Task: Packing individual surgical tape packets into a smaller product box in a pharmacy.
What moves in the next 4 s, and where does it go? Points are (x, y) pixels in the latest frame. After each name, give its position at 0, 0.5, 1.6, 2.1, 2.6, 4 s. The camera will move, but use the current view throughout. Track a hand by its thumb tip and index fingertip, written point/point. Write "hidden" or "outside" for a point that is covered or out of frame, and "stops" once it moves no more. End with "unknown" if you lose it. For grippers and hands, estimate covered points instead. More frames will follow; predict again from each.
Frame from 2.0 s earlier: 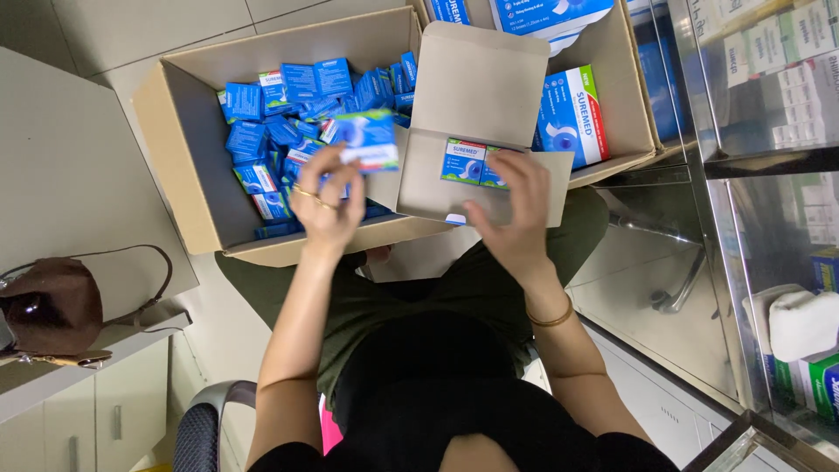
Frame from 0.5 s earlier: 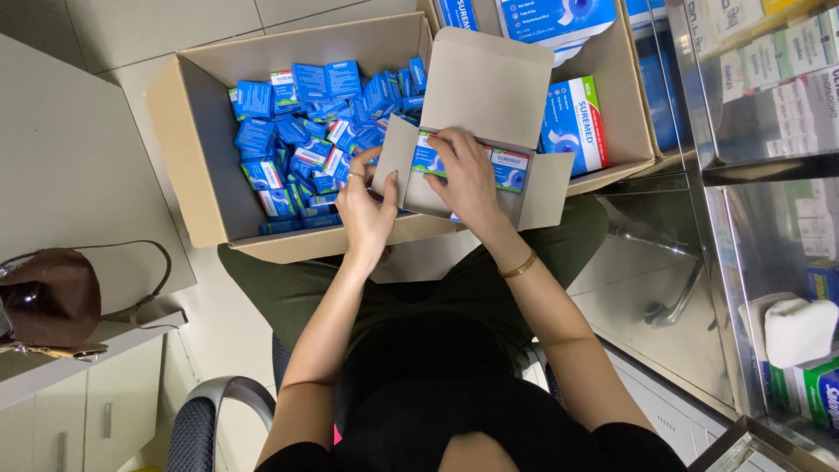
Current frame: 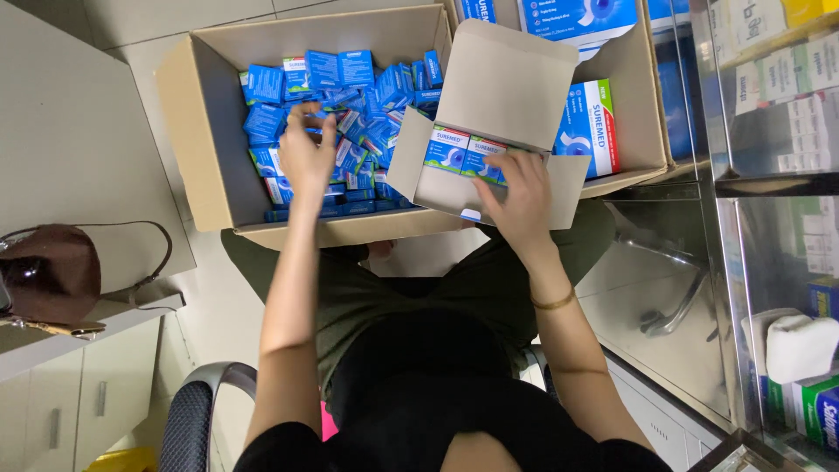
blue Suremed tape packet: hidden hidden hidden (361, 150) (387, 105) (508, 209)
left hand: (332, 118)/(316, 107) (371, 183)/(380, 169) (376, 174)/(373, 178) (358, 171)/(364, 159) (397, 120)/(371, 85) (493, 196)/(494, 186)
right hand: (473, 180)/(489, 162) (480, 216)/(484, 214) (469, 232)/(482, 218) (539, 222)/(557, 208) (559, 208)/(561, 202) (563, 205)/(549, 202)

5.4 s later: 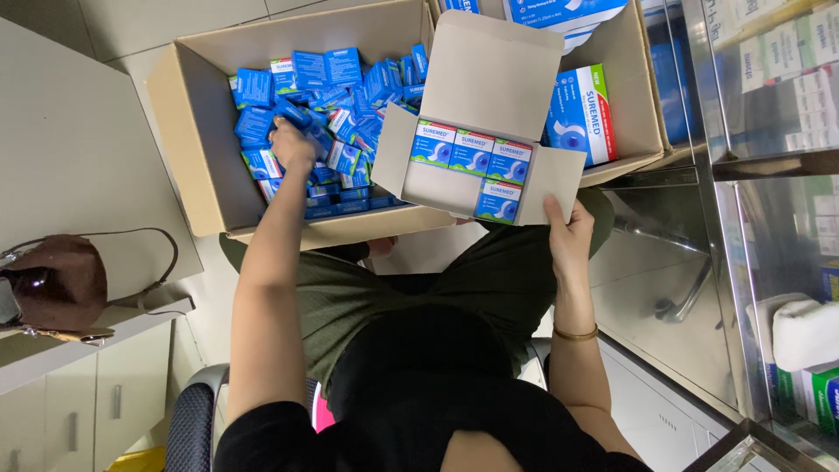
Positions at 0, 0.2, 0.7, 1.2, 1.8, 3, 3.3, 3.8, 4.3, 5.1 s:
blue Suremed tape packet: (288, 118) (297, 120) (430, 147) (450, 200) (450, 196) (458, 197) stops
blue Suremed tape packet: hidden hidden hidden hidden hidden hidden hidden (302, 95) (427, 193) (427, 191)
left hand: (308, 139)/(272, 120) (305, 116)/(282, 110) (435, 154)/(428, 132) (452, 184)/(448, 178) (438, 187)/(429, 173) (355, 170)/(328, 137) (355, 170)/(322, 144) (311, 120)/(281, 80) (413, 213)/(432, 171) (408, 203)/(420, 192)

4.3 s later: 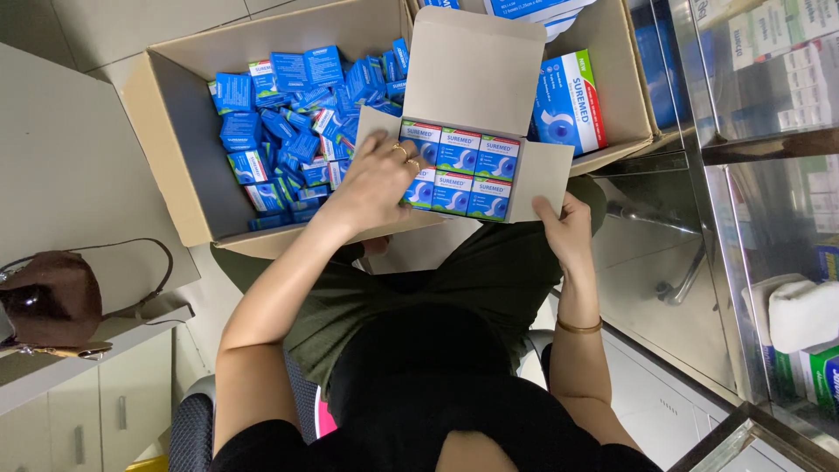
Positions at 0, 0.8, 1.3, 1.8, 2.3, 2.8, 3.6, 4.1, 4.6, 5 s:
blue Suremed tape packet: hidden hidden hidden hidden hidden (259, 128) (458, 152) (496, 153) stops
left hand: (405, 208)/(422, 165) (400, 199)/(411, 187) (378, 159)/(366, 142) (265, 166)/(237, 134) (265, 184)/(252, 138) (288, 151)/(247, 126) (474, 169)/(437, 122) (481, 174)/(477, 139) (473, 166)/(463, 134) (279, 160)/(281, 141)
right hand: (537, 199)/(534, 192) (538, 199)/(534, 195) (540, 199)/(535, 195) (536, 193)/(534, 190) (538, 194)/(534, 192) (540, 194)/(536, 190) (553, 188)/(545, 191) (546, 188)/(541, 177) stops

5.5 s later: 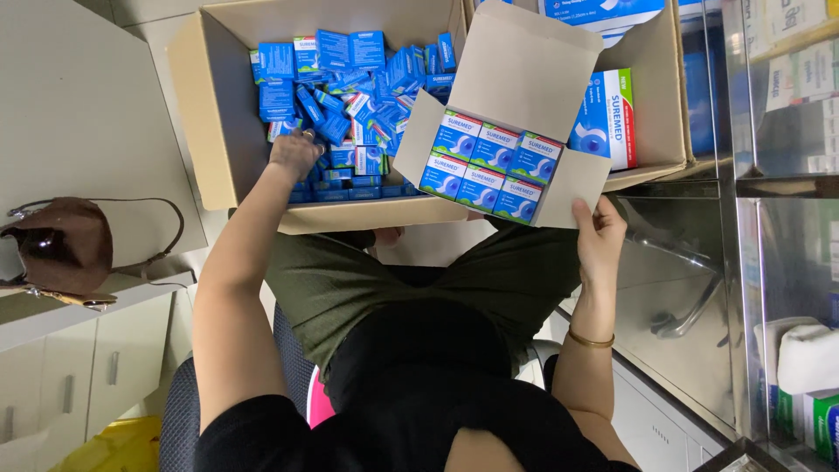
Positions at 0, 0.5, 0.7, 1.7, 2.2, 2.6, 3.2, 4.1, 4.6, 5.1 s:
small open cardboard product box: (494, 152) (496, 151) (496, 154) (510, 159) stops
blue Suremed tape packet: hidden hidden hidden (487, 219) (486, 163) (501, 152) stops
blue Suremed tape packet: hidden hidden hidden (517, 225) (544, 217) (531, 223) (518, 221) (470, 144) (465, 141) (464, 139)
left hand: (302, 163)/(319, 151) (300, 165)/(317, 153) (296, 171)/(305, 142) (479, 248)/(522, 176) (465, 185)/(485, 135) (480, 170)/(495, 131) (489, 196)/(517, 150) (449, 162)/(478, 124) (445, 160)/(483, 110) (448, 156)/(473, 124)
right hand: (578, 202)/(575, 194) (583, 199)/(579, 197) (598, 200)/(594, 195) (531, 223)/(528, 194) (562, 223)/(557, 205) (544, 228)/(544, 205) (535, 226)/(552, 192) (489, 236)/(498, 212) (488, 235)/(491, 217) (489, 233)/(490, 217)

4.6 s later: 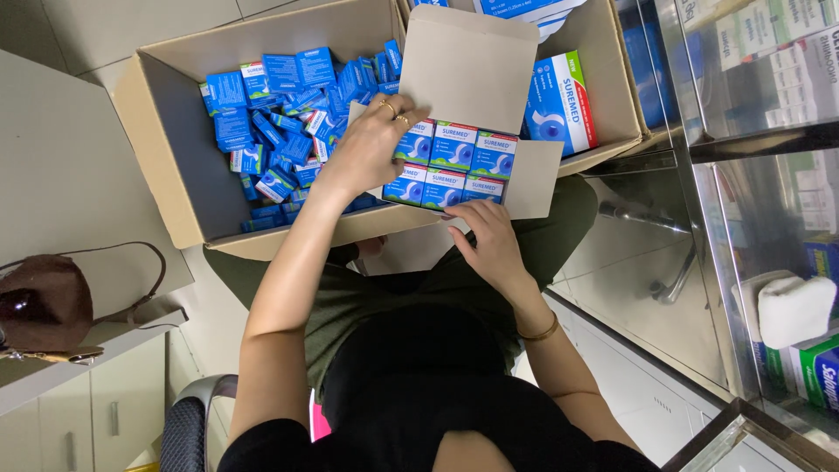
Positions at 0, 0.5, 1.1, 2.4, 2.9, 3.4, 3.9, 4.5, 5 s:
blue Suremed tape packet: (281, 72) (281, 72) (281, 72) (281, 72) (275, 71) (253, 48) (436, 200) (449, 190) (461, 187)
left hand: (396, 162)/(424, 108) (400, 158)/(418, 123) (320, 107)/(305, 95) (317, 194)/(313, 179) (293, 80)/(272, 90) (265, 74)/(244, 77) (410, 202)/(415, 189) (436, 183)/(431, 166) (449, 179)/(434, 167)
right hand: (450, 230)/(450, 211) (451, 228)/(450, 212) (452, 227)/(452, 219) (452, 224)/(453, 216) (450, 221)/(451, 214) (455, 216)/(458, 201) (475, 197)/(458, 173) (501, 219)/(539, 193) (536, 194)/(553, 173)

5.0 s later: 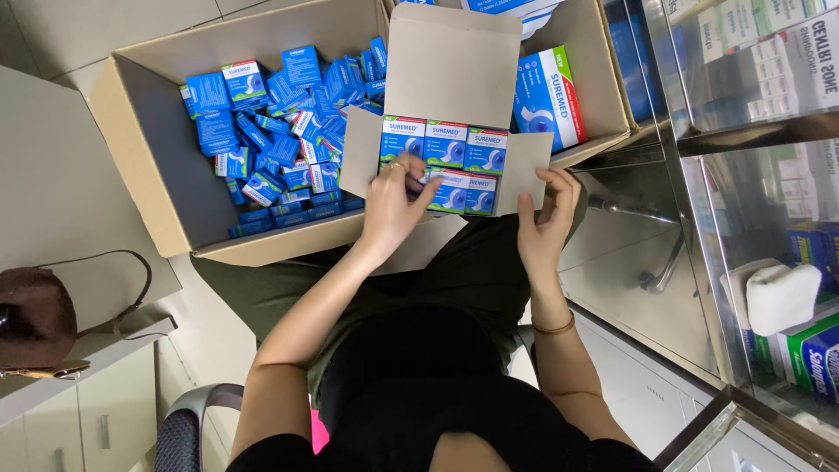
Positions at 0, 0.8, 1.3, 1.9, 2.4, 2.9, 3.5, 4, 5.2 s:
blue Suremed tape packet: (447, 191) (476, 199) stops
blue Suremed tape packet: (302, 66) (302, 66) (302, 66) (282, 69) (293, 82) (423, 203) (399, 198) (395, 191) (395, 191)
left hand: (436, 180)/(420, 169) (438, 177)/(433, 166) (300, 100)/(297, 78) (307, 80)/(305, 71) (291, 101)/(262, 79) (400, 205)/(389, 191) (365, 192)/(359, 182) (317, 135)/(303, 127) (380, 195)/(380, 191)
right hand: (523, 193)/(539, 172) (528, 193)/(539, 175) (529, 191)/(538, 173) (529, 190)/(540, 172) (511, 188)/(550, 166) (417, 216)/(430, 170) (402, 233)/(399, 191) (406, 229)/(410, 182) (436, 202)/(437, 168)

